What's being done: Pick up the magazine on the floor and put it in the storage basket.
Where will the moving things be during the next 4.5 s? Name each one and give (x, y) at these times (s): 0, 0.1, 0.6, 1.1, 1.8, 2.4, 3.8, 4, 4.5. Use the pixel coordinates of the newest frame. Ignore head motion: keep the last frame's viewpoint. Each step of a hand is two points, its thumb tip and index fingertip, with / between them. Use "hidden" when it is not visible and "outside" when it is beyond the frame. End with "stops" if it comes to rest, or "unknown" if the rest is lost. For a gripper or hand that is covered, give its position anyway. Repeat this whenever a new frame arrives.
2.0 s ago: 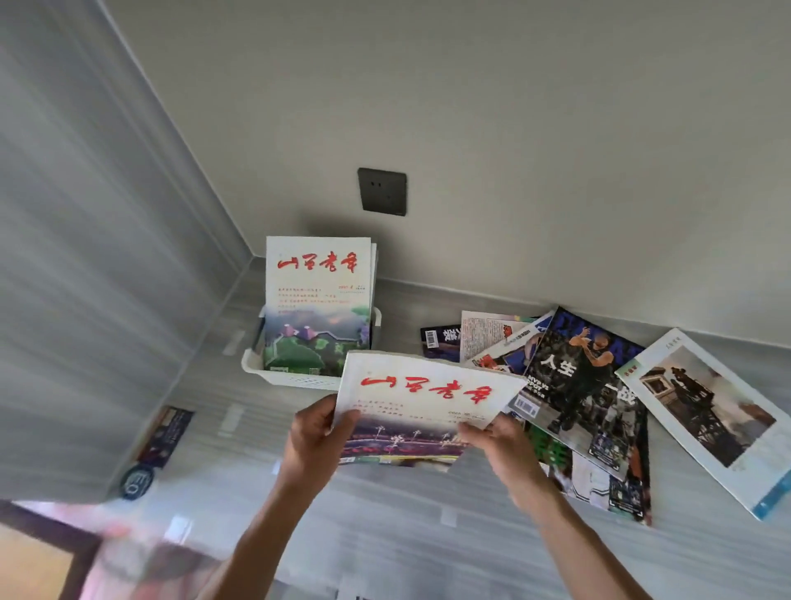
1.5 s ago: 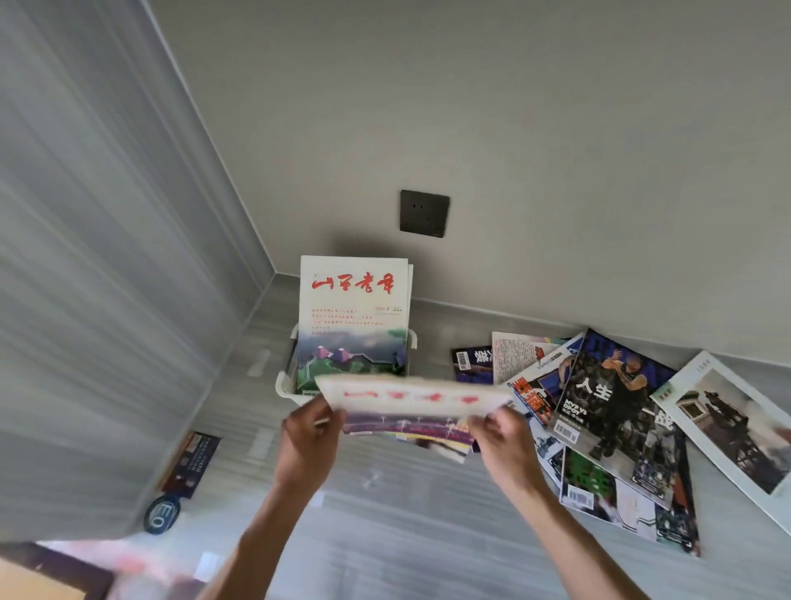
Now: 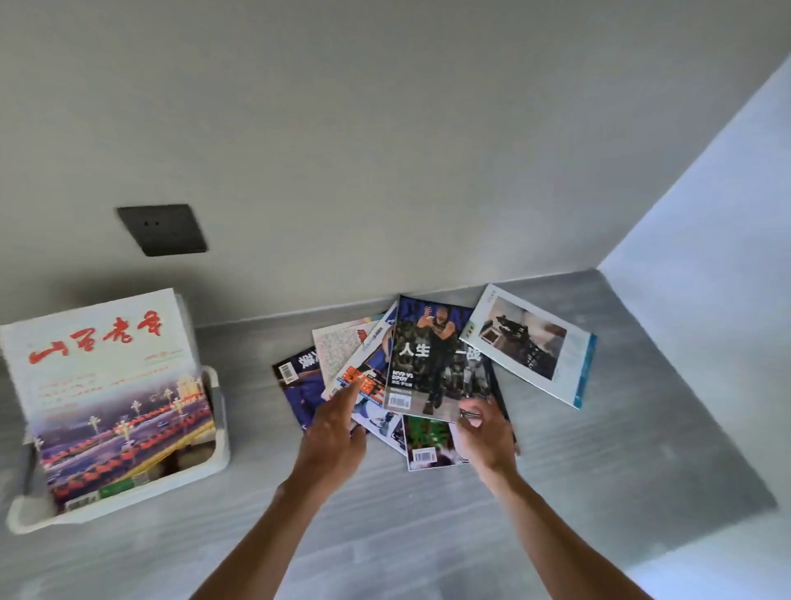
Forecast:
white magazine with green landscape cover: (529, 343) (529, 343) (531, 344) (540, 350) (323, 413) (204, 497) (118, 394) stops
left hand: (357, 426)/(360, 377) (399, 439)/(398, 392) (424, 465)/(433, 407) (423, 464)/(435, 408) (241, 461)/(248, 441) (94, 553)/(99, 530) (257, 439)/(257, 398) (331, 474)/(336, 427) (411, 519)/(427, 469)
right hand: (458, 424)/(453, 411) (491, 412)/(488, 404) (506, 382)/(513, 353) (519, 353)/(520, 355) (394, 396)/(385, 407) (269, 473)/(248, 474) (379, 476)/(375, 448) (434, 448)/(445, 429) (485, 430)/(503, 413)

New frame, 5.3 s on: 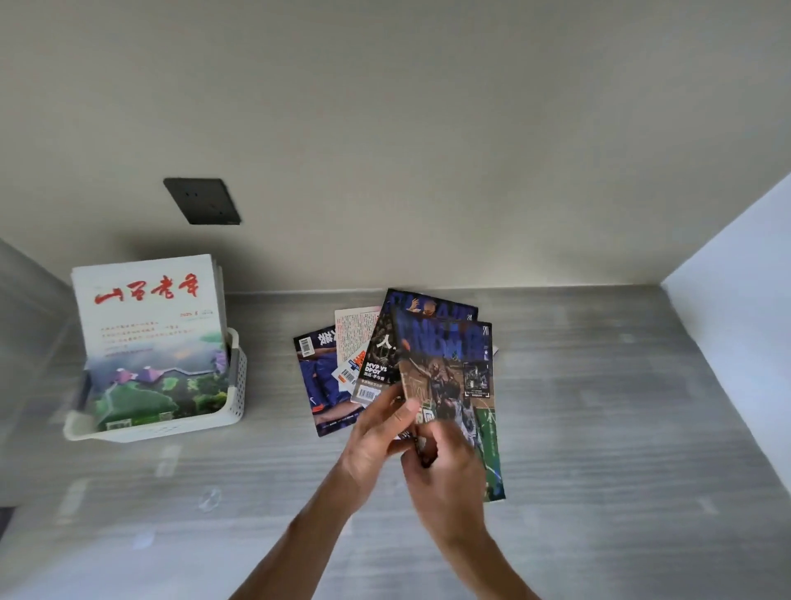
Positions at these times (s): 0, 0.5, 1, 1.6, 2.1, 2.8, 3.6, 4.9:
NBA magazine with green court cover: (450, 390) (317, 458) (199, 445) (101, 321) (139, 335) stops
NBA magazine with black and white covers: (402, 332) (402, 332) (402, 332) (402, 332) (402, 332) (413, 353) (405, 351) (227, 435)
left hand: (414, 413)/(415, 403) (268, 487)/(285, 449) (132, 481)/(139, 455) (39, 347)/(47, 336) (73, 358)/(56, 341) (315, 446)/(312, 403) (375, 399)/(368, 380) (145, 434)/(143, 424)
right hand: (406, 454)/(409, 450) (369, 449)/(373, 432) (267, 439)/(260, 433) (175, 320)/(168, 315) (212, 349)/(225, 326) (444, 422)/(448, 421) (396, 408)/(402, 406) (288, 433)/(275, 431)

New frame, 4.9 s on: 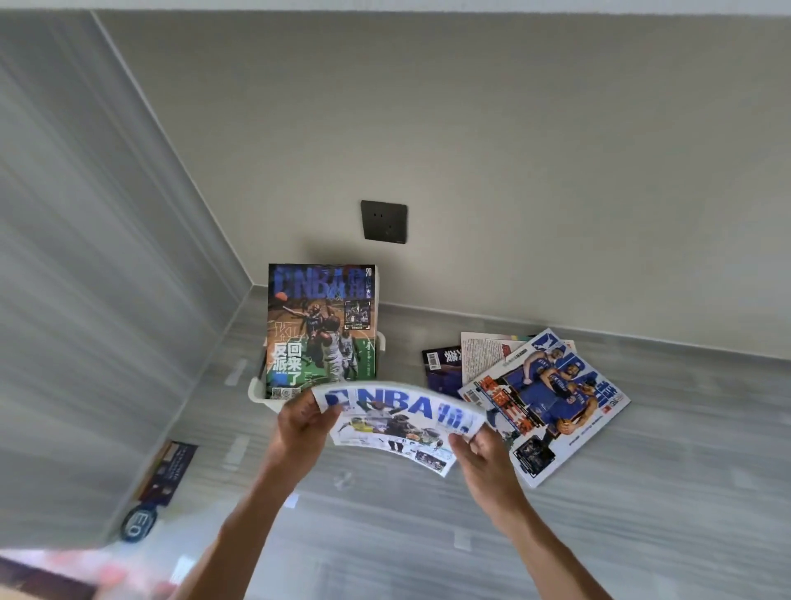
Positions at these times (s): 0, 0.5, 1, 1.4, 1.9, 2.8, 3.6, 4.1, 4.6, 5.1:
NBA magazine with black and white covers: (398, 424) (360, 385) (314, 318) (326, 338) (319, 324) (372, 304) stops
NBA magazine with Knicks and Wolves covers: (545, 403) (545, 403) (545, 403) (545, 403) (545, 403) (545, 403) (494, 474) (478, 472) (461, 433) (381, 450)
left hand: (338, 408)/(346, 399) (298, 370)/(301, 352) (261, 300)/(267, 288) (298, 322)/(289, 304) (292, 323)/(279, 290) (334, 356)/(317, 330) (481, 511)/(488, 469) (516, 490)/(505, 475) (417, 445)/(424, 428) (304, 453)/(318, 438)
right hand: (451, 435)/(442, 430) (412, 391)/(409, 397) (361, 317)/(352, 298) (347, 325)/(372, 307) (345, 317)/(357, 291) (422, 396)/(436, 379) (530, 570)/(531, 527) (522, 493)/(516, 486) (493, 470)/(492, 440) (418, 457)/(411, 444)

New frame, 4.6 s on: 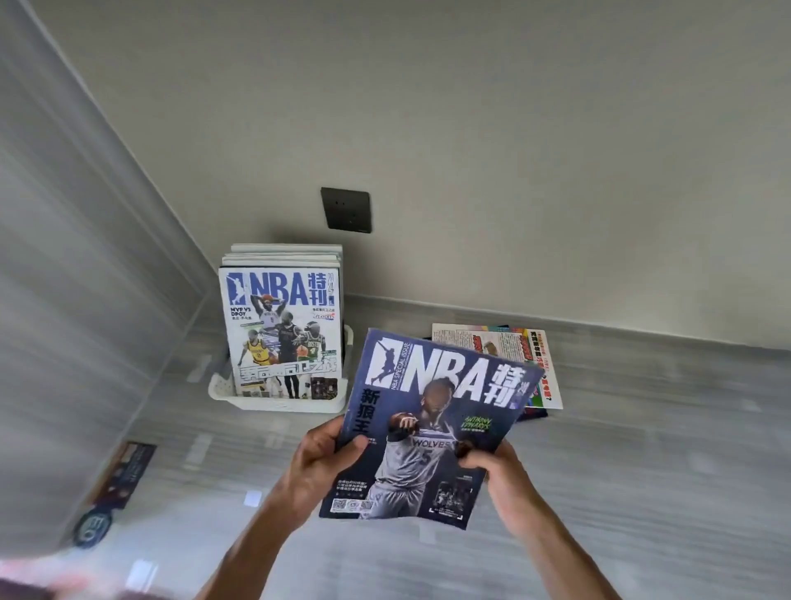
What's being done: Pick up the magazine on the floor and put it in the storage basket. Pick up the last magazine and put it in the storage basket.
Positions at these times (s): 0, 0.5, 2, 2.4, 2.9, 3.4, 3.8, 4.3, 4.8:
NBA magazine with Knicks and Wolves covers: (426, 427) (334, 446) (278, 330) stops
NBA magazine with large red 3: (534, 412) (534, 412) (534, 412) (534, 412) (446, 395) (495, 360) (430, 387) (399, 417) (270, 316)
left hand: (371, 444)/(380, 426) (261, 452)/(273, 438) (334, 464)/(347, 438) (411, 454)/(420, 426) (430, 428)/(441, 402) (437, 388)/(435, 392) (358, 436)/(375, 409) (333, 413)/(347, 398) (201, 305)/(198, 283)
right hand: (453, 465)/(453, 435) (379, 454)/(372, 441) (394, 481)/(413, 435) (446, 510)/(461, 458) (478, 524)/(490, 470) (499, 483)/(506, 462) (472, 419)/(470, 397) (458, 428)/(448, 421) (337, 323)/(328, 308)

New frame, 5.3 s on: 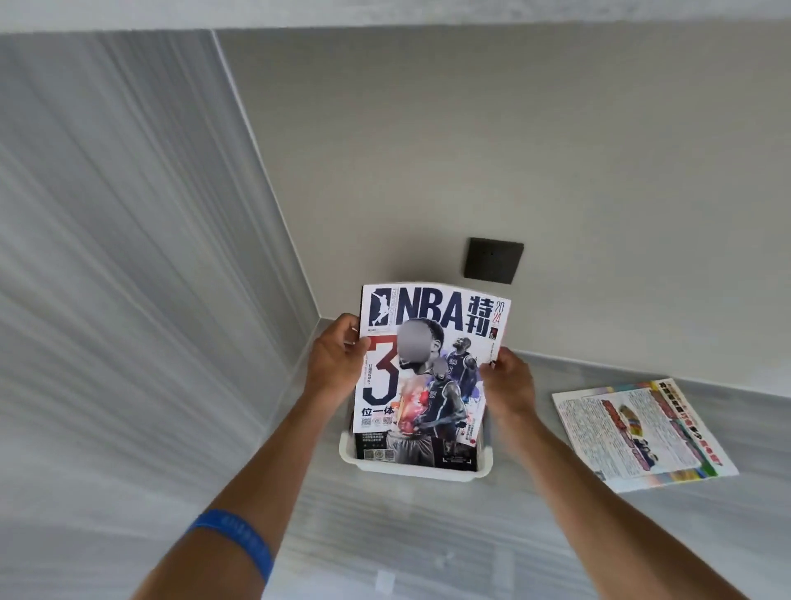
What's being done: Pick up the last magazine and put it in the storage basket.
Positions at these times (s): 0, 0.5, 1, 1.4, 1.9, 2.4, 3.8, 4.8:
NBA magazine with large red 3: (426, 361) (411, 388) (411, 388) (411, 388) (411, 388) (411, 388) (411, 388) (507, 556)
small magazine with red sunset cover: (643, 434) (643, 432) (632, 432) (624, 430) (662, 456) (488, 402) (488, 510) (518, 585)
white perforated storage basket: (414, 470) (414, 470) (414, 470) (414, 470) (414, 470) (414, 470) outside outside
stack of white magazines: (421, 302) (421, 302) (421, 302) (421, 302) (421, 302) (421, 302) (421, 302) (513, 502)
left hand: (365, 338)/(369, 334) (456, 483)/(463, 449) (571, 560)/(562, 498) (612, 577)/(597, 516) (642, 519)/(617, 453) (445, 412)/(442, 393) (426, 545)/(406, 485) outside/(446, 512)
right hand: (481, 365)/(474, 355) (587, 478)/(584, 463) (695, 495)/(706, 483) (682, 473)/(742, 476) (697, 452)/(703, 425) (537, 429)/(560, 380) outside outside/(569, 542)

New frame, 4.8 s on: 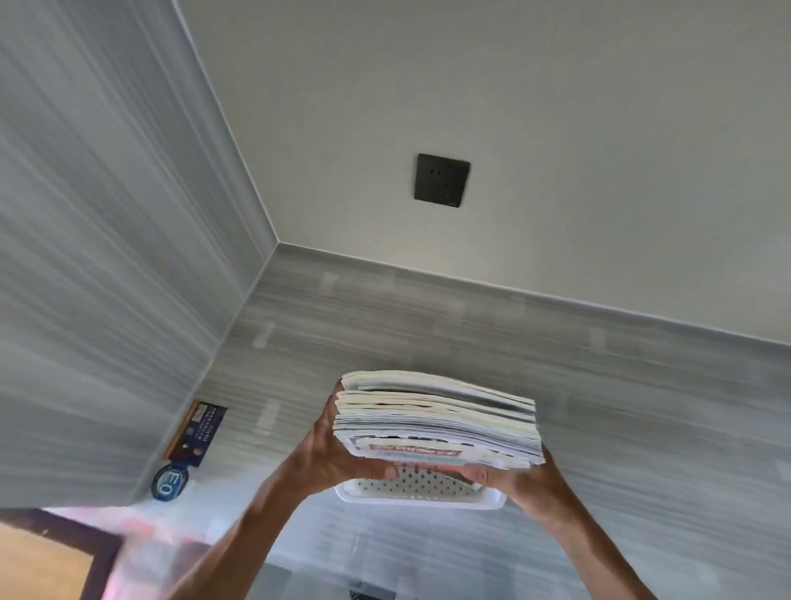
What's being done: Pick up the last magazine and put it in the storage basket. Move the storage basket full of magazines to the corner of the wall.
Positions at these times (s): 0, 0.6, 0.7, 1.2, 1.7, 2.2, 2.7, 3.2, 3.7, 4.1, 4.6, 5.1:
NBA magazine with large red 3: (426, 440) (422, 397) (421, 390) (417, 362) (277, 406) (120, 444) (144, 442) (161, 447) (148, 449) (155, 448) (151, 436) (140, 440)
small magazine with red sunset cover: (426, 455) (437, 471) (436, 460) (440, 420) (360, 419) (179, 413) (177, 404) (191, 392) (170, 398) (167, 396) stops
white perforated storage basket: (420, 487) (420, 487) (420, 487) (430, 486) (369, 499) (212, 464) (201, 423) (218, 423) (203, 425) (203, 425) (203, 425) (188, 431)
stack of white magazines: (438, 398) (440, 416) (442, 408) (429, 326) (341, 320) (142, 348) (142, 356) (140, 359) (133, 364) (150, 351) (140, 359) (126, 361)
left hand: (392, 471)/(374, 402) (392, 467)/(382, 417) (395, 467)/(381, 419) (405, 417)/(380, 390) (321, 436)/(288, 410) (139, 451)/(101, 453) (161, 447)/(116, 449) (168, 503)/(115, 477) (157, 457)/(110, 452) (131, 448)/(80, 446) (141, 446)/(83, 470) (137, 453)/(105, 461)
right hand: (466, 478)/(473, 422) (476, 462)/(479, 429) (470, 465)/(479, 438) (459, 427)/(465, 382) (384, 416)/(379, 374) (201, 395)/(184, 353) (203, 370)/(172, 351) (253, 393)/(251, 379) (185, 365)/(162, 341) (196, 368)/(173, 348) (196, 334)/(204, 298) (174, 470)/(187, 460)

